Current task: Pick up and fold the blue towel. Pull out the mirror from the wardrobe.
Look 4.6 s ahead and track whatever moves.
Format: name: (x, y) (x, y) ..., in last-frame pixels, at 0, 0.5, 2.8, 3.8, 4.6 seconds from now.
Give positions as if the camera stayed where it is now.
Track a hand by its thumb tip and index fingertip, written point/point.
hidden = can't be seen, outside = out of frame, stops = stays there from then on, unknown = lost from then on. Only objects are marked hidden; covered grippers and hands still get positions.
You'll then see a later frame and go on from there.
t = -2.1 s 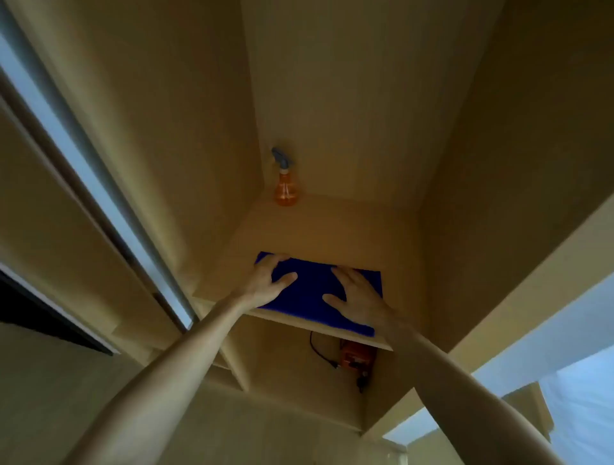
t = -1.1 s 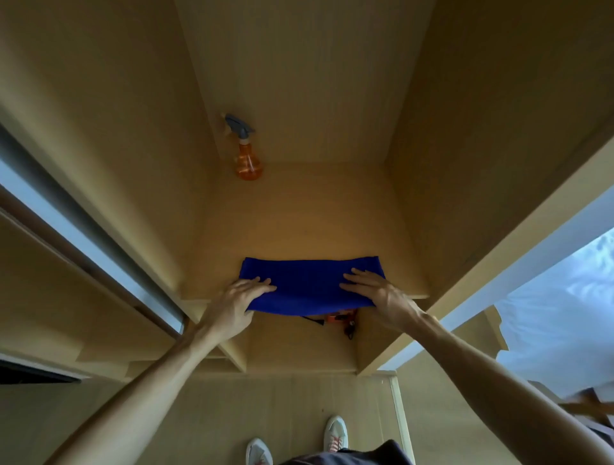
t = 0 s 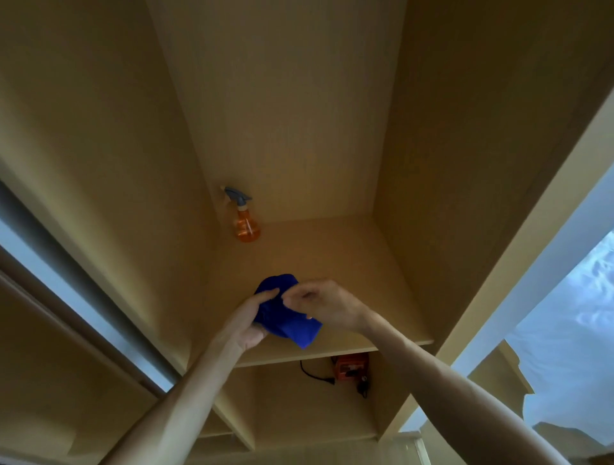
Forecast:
blue towel: (283, 314) (299, 276) outside outside outside
metal-framed rectangular mirror: (77, 302) (77, 302) (77, 302) (38, 127) (1, 185)
left hand: (281, 291)/(285, 292) (276, 261)/(288, 257) unknown
right hand: (287, 298)/(282, 301) (331, 253)/(304, 265) outside outside outside

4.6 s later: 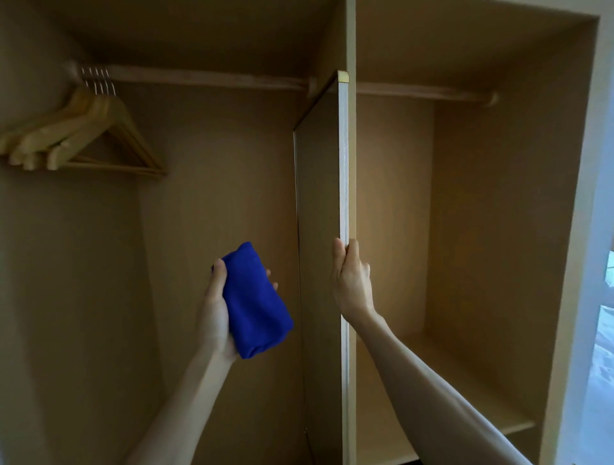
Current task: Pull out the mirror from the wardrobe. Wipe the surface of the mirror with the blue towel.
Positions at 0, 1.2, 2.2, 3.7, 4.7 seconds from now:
blue towel: (253, 301) (317, 309) (315, 308) (447, 127) (370, 175)
metal-framed rectangular mirror: (322, 297) (387, 317) (346, 312) (355, 261) (356, 253)
left hand: (220, 260)/(258, 265) (281, 258)/(312, 256) (289, 254)/(307, 248) (310, 138)/(309, 122) (245, 103)/(275, 138)
right hand: (336, 241)/(335, 258) (481, 252)/(442, 284) (458, 234)/(447, 245) (439, 110)/(471, 88) (351, 183)/(343, 163)

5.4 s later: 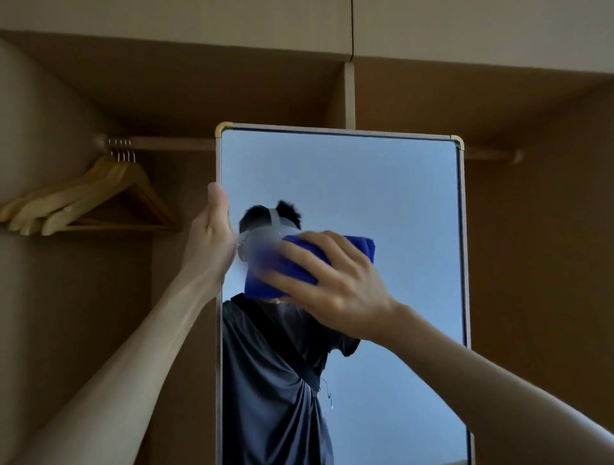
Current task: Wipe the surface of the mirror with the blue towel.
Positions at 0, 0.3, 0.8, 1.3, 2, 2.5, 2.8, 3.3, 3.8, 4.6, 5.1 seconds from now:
blue towel: (307, 264) (366, 136) (281, 243) (258, 158) (300, 183) (282, 383) (307, 221) (297, 383) (342, 294) (394, 288) (411, 276)
metal-framed rectangular mirror: (343, 340) (344, 324) (348, 333) (350, 332) (350, 341) (351, 348) (354, 345) (353, 347) (350, 350) stops
left hand: (214, 177)/(252, 212) (211, 178)/(224, 208) (210, 210)/(255, 225) (200, 232)/(247, 233) (200, 264)/(239, 262) (209, 278)/(253, 281) (216, 342)/(250, 340) (219, 323)/(267, 337) (234, 309)/(223, 361) (230, 310)/(243, 356) (233, 307)/(249, 355)
right hand: (282, 271)/(267, 255) (345, 131)/(357, 94) (256, 259)/(244, 231) (229, 159)/(227, 125) (276, 180)/(281, 145) (266, 392)/(238, 389) (285, 216)/(287, 186) (277, 390)/(253, 381) (316, 299)/(314, 273) (374, 290)/(377, 264) (395, 283)/(388, 261)

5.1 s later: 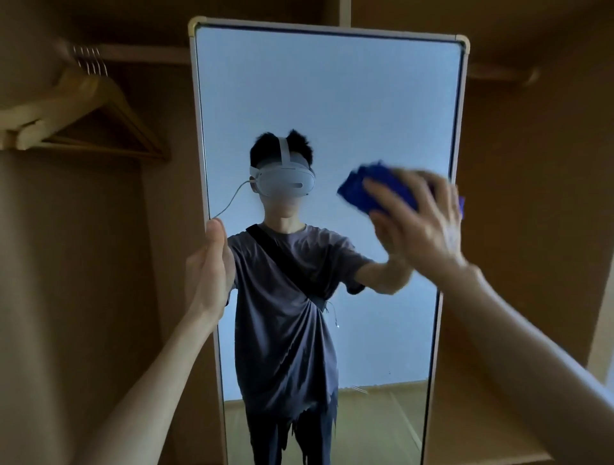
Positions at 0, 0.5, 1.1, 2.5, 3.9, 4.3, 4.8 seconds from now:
blue towel: (395, 194) (389, 305) (430, 228) (368, 251) (266, 391) (266, 263) (270, 435)
metal-framed rectangular mirror: (328, 264) (328, 264) (322, 271) (318, 274) (330, 271) (335, 267) (336, 285)
left hand: (217, 219)/(237, 265) (214, 221)/(231, 270) (217, 235)/(228, 273) (212, 273)/(218, 267) (202, 313)/(239, 318) (198, 314)/(237, 315) (207, 355)/(219, 350)
right hand: (379, 202)/(374, 178) (379, 312)/(362, 300) (422, 225)/(431, 199) (354, 249)/(363, 225) (238, 403)/(224, 394) (245, 258)/(249, 231) (260, 460)/(224, 451)

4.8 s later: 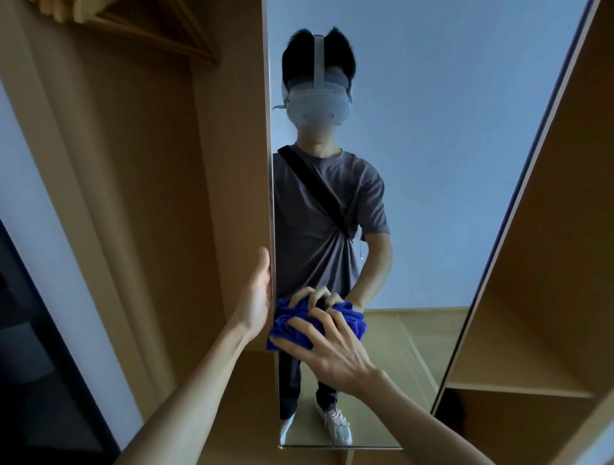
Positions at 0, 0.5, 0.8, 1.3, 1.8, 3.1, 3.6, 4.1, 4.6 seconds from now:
blue towel: (315, 326) (351, 219) (353, 348) (445, 217) (421, 316) (466, 273) (435, 343) (425, 365) (425, 383)
metal-framed rectangular mirror: (395, 197) (390, 203) (386, 207) (379, 210) (377, 207) (374, 235) (360, 298) (354, 355) (359, 341)
left hand: (262, 249)/(271, 250) (271, 252)/(279, 247) (278, 248)/(287, 247) (274, 249)/(288, 252) (274, 248)/(293, 251) (281, 278)/(298, 298) (282, 345)/(273, 317) (277, 353)/(286, 370) (276, 358)/(284, 334)
right hand: (305, 344)/(275, 331) (332, 230)/(337, 204) (346, 355)/(318, 352) (432, 221)/(438, 202) (416, 318)/(394, 312) (461, 274)/(466, 254) (430, 336)/(439, 322) (421, 363)/(438, 345) (420, 379)/(423, 363)

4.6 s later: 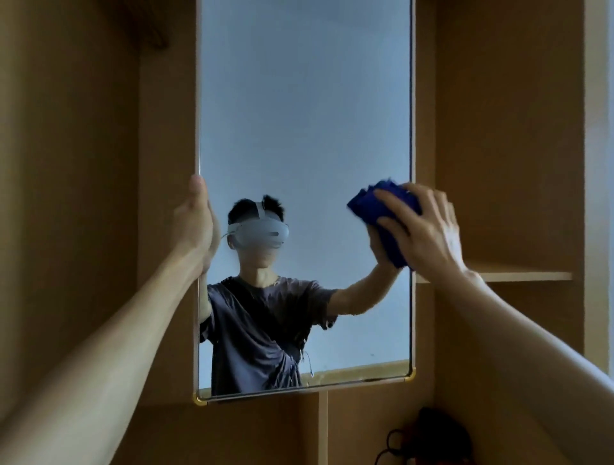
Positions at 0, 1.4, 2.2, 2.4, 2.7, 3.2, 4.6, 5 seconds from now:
blue towel: (393, 219) (293, 276) (266, 274) (269, 211) (264, 145) (239, 252) (244, 353) (243, 378)
metal-framed rectangular mirror: (307, 173) (312, 174) (311, 179) (310, 178) (310, 181) (310, 182) (309, 208) (307, 211)
left hand: (196, 175)/(212, 188) (195, 179)/(206, 207) (196, 183)/(228, 201) (202, 191)/(227, 212) (180, 188)/(225, 218) (173, 218)/(225, 231) (187, 273)/(229, 277) (191, 277)/(218, 274)
right hand: (386, 212)/(384, 188) (270, 281)/(260, 265) (244, 282)/(236, 262) (246, 213)/(241, 191) (243, 137)/(250, 108) (216, 259)/(207, 236) (222, 361)/(217, 334) (218, 388)/(204, 371)

